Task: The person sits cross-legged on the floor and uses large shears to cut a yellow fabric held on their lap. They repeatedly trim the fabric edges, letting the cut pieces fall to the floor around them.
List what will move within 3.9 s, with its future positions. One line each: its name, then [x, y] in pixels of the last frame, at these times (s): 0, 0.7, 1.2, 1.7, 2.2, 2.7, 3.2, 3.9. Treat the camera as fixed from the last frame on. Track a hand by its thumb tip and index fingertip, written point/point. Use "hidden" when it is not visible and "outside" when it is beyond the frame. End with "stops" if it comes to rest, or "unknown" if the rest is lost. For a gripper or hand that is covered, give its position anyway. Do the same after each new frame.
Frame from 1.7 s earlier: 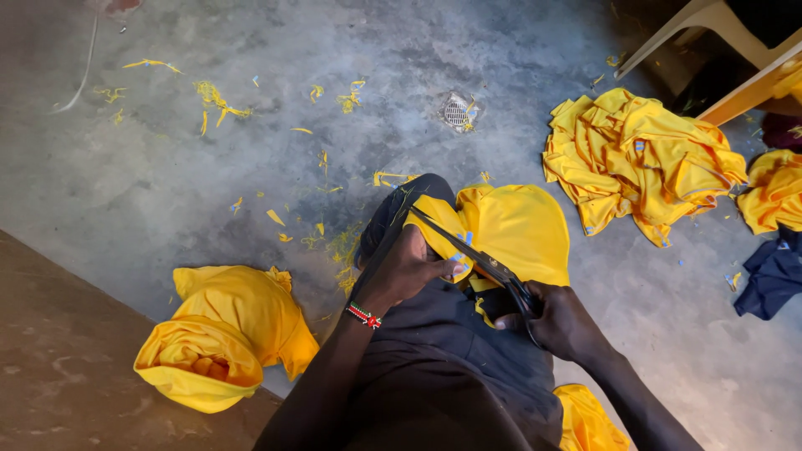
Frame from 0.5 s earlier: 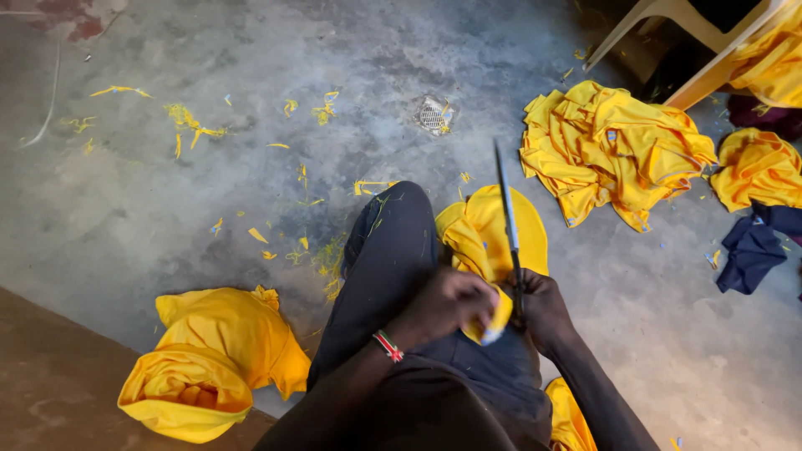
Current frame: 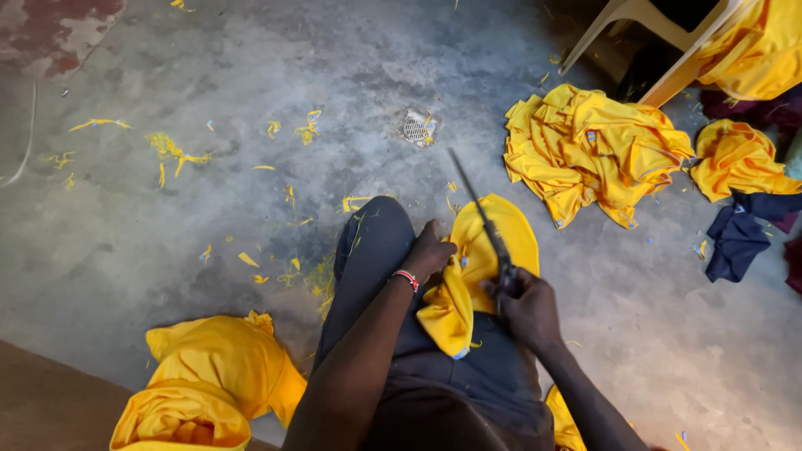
large black-handled shears: [493, 233] [545, 186] [761, 145] [610, 286] [498, 269] [515, 273] [502, 273] [490, 243]
yellow polo shirt: [479, 266] [497, 274] [551, 218] [466, 259] [454, 264] [459, 256] stops
left hand: [454, 249]/[436, 224] [456, 265]/[452, 260] [446, 172]/[449, 156] [361, 301]/[363, 275] [411, 256]/[412, 257] [390, 246]/[390, 241] [388, 250]/[388, 245] [339, 241]/[334, 230]
right hand: [499, 298]/[499, 292] [539, 236]/[547, 236] [675, 233]/[689, 222] [599, 347]/[599, 338] [510, 323]/[536, 322] [549, 336]/[579, 325] [542, 329]/[571, 319] [502, 309]/[541, 303]

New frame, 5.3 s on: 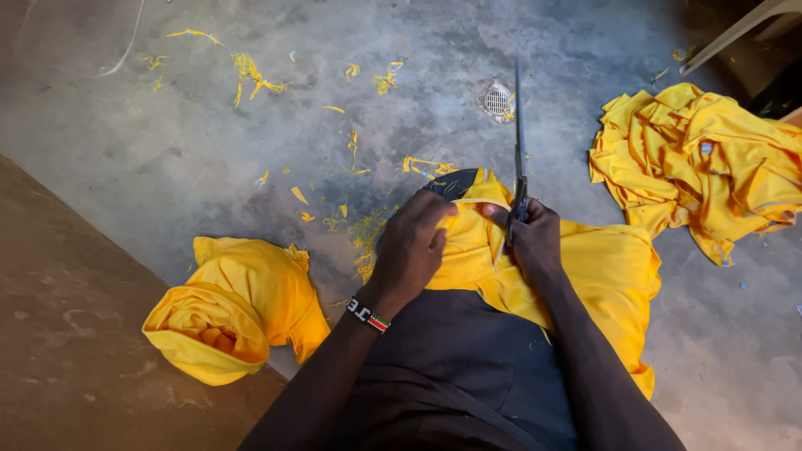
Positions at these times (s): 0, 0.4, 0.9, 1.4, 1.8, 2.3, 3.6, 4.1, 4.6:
large black-handled shears: [520, 175] [505, 156] [538, 213] [552, 243] [554, 252] [532, 175] [545, 188] [547, 190] [627, 268]
yellow polo shirt: [558, 266] [563, 264] [532, 267] [544, 271] [540, 269] [531, 269] [525, 268] [532, 266] [556, 273]
left hand: [440, 234]/[456, 211] [443, 222]/[448, 218] [441, 220]/[446, 217] [446, 220]/[450, 219] [437, 218]/[439, 217] [381, 211]/[356, 209] [509, 225]/[515, 227] [505, 205]/[509, 211] [504, 211]/[508, 212]
right hand: [488, 212]/[512, 224] [473, 224]/[504, 227] [556, 285]/[588, 262] [621, 308]/[622, 286] [620, 320]/[626, 300] [529, 249]/[557, 236] [533, 254]/[553, 249] [552, 258]/[571, 235] [656, 347]/[709, 338]

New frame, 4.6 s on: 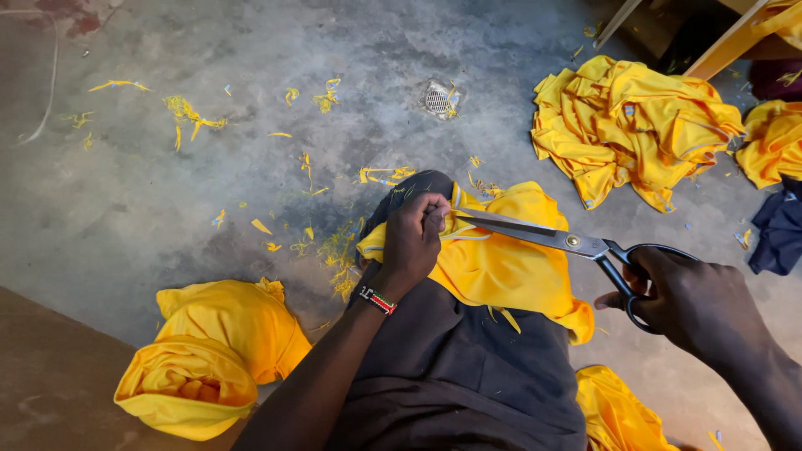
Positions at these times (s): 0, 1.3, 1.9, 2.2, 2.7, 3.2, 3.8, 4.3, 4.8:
large black-handled shears: [566, 241] [435, 177] [439, 178] [440, 178] [439, 176] [438, 180] [434, 180] [484, 212] [514, 233]
yellow polo shirt: [501, 261] [526, 248] [521, 252] [523, 251] [524, 249] [525, 250] [522, 251] [487, 250] [492, 257]
left hand: [441, 212]/[446, 211] [444, 271]/[437, 275] [411, 227]/[416, 226] [393, 215]/[404, 216] [417, 212]/[423, 195] [416, 205]/[423, 207] [421, 209]/[423, 215] [406, 217]/[403, 220] [412, 215]/[408, 217]
right hand: [605, 309]/[648, 290] [440, 242]/[464, 237] [434, 239]/[458, 243] [433, 236]/[458, 240] [430, 238]/[455, 241] [431, 241]/[453, 244] [438, 245]/[446, 243] [523, 267]/[538, 252] [580, 291]/[577, 275]

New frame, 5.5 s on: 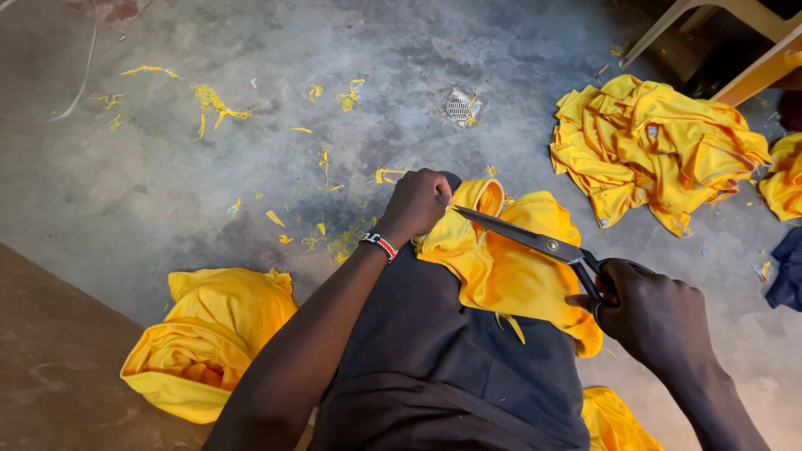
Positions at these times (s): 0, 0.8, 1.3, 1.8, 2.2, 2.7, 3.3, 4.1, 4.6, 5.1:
large black-handled shears: [549, 246] [541, 237] [561, 220] [521, 220] [524, 222] [521, 220] [526, 220] [495, 246] [492, 250] [488, 248]
yellow polo shirt: [514, 261] [513, 261] [512, 255] [493, 254] [485, 254] [488, 252] [493, 246] [493, 263] [498, 262] [502, 267]
left hand: [442, 200]/[445, 206] [444, 199]/[447, 196] [348, 210]/[341, 180] [412, 236]/[419, 229] [361, 221]/[364, 219] [391, 220]/[400, 225] [386, 236]/[392, 236] [383, 234]/[373, 232] [383, 239]/[374, 243] [382, 238]/[375, 242]
right hand: [583, 302]/[618, 299] [594, 298]/[601, 280] [554, 285]/[593, 297] [524, 274]/[546, 279] [525, 276]/[552, 283] [528, 274]/[553, 276] [534, 276]/[558, 278] [556, 309]/[568, 280] [559, 308]/[562, 277] [555, 298]/[559, 270]

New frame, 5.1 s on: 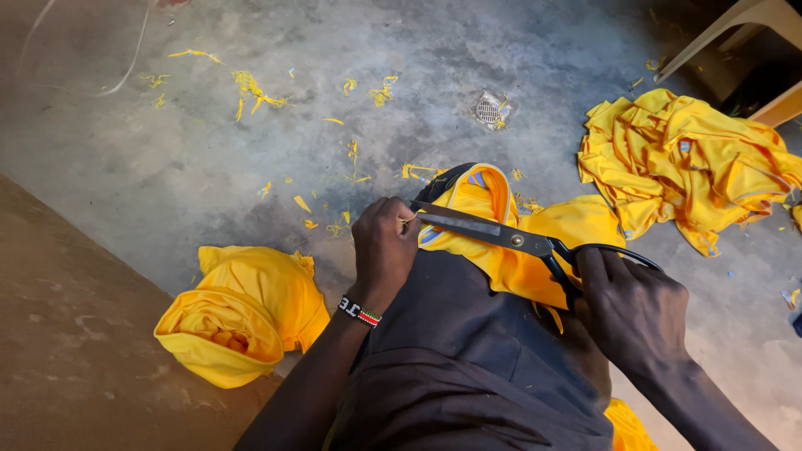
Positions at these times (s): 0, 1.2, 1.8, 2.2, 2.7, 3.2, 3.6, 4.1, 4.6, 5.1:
large black-handled shears: [515, 239] [668, 140] [686, 208] [646, 207] [595, 184] [634, 177] [775, 242] [561, 243] [578, 246] [579, 264]
yellow polo shirt: [526, 261] [564, 254] [585, 265] [543, 245] [517, 259] [534, 265] [616, 248] [539, 241] [530, 236] [537, 226]
left hand: [412, 222]/[406, 224] [533, 212]/[551, 195] [528, 209]/[546, 193] [475, 197]/[452, 206] [480, 223]/[470, 216] [547, 172]/[540, 159] [577, 144]/[613, 96] [450, 232]/[459, 212] [470, 232]/[472, 236] [466, 227]/[468, 229]
right hand: [579, 293]/[585, 264] [613, 222]/[637, 232] [635, 251]/[647, 265] [601, 256]/[617, 262] [596, 252]/[617, 238] [631, 246]/[645, 234] [713, 315]/[730, 293] [574, 308]/[579, 301] [616, 317]/[630, 297] [625, 321]/[650, 309]

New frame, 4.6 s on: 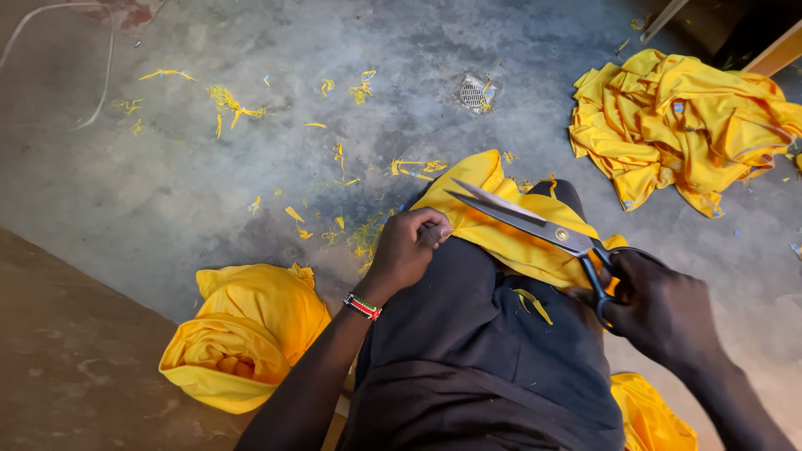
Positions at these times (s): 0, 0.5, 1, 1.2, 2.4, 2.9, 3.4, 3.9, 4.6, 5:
large black-handled shears: [556, 233] [559, 251] [543, 253] [532, 239] [491, 153] [500, 150] [507, 153] [533, 159] [545, 149] [475, 157]
yellow polo shirt: [508, 228] [513, 217] [510, 213] [508, 209] [496, 219] [496, 221] [496, 223] [503, 227] [507, 233] [490, 236]
left hand: [443, 232]/[446, 236] [439, 227]/[441, 230] [440, 231]/[441, 233] [419, 223]/[422, 224] [435, 217]/[453, 196] [403, 218]/[407, 200] [395, 197]/[395, 208] [434, 165]/[439, 149] [441, 216]/[418, 193] [441, 230]/[442, 204]
right hand: [600, 303]/[612, 280] [610, 306]/[634, 291] [610, 314]/[615, 282] [590, 299]/[602, 280] [495, 217]/[504, 217] [496, 212]/[510, 219] [504, 215]/[516, 223] [518, 215]/[532, 223] [521, 202]/[534, 212] [487, 217]/[495, 218]

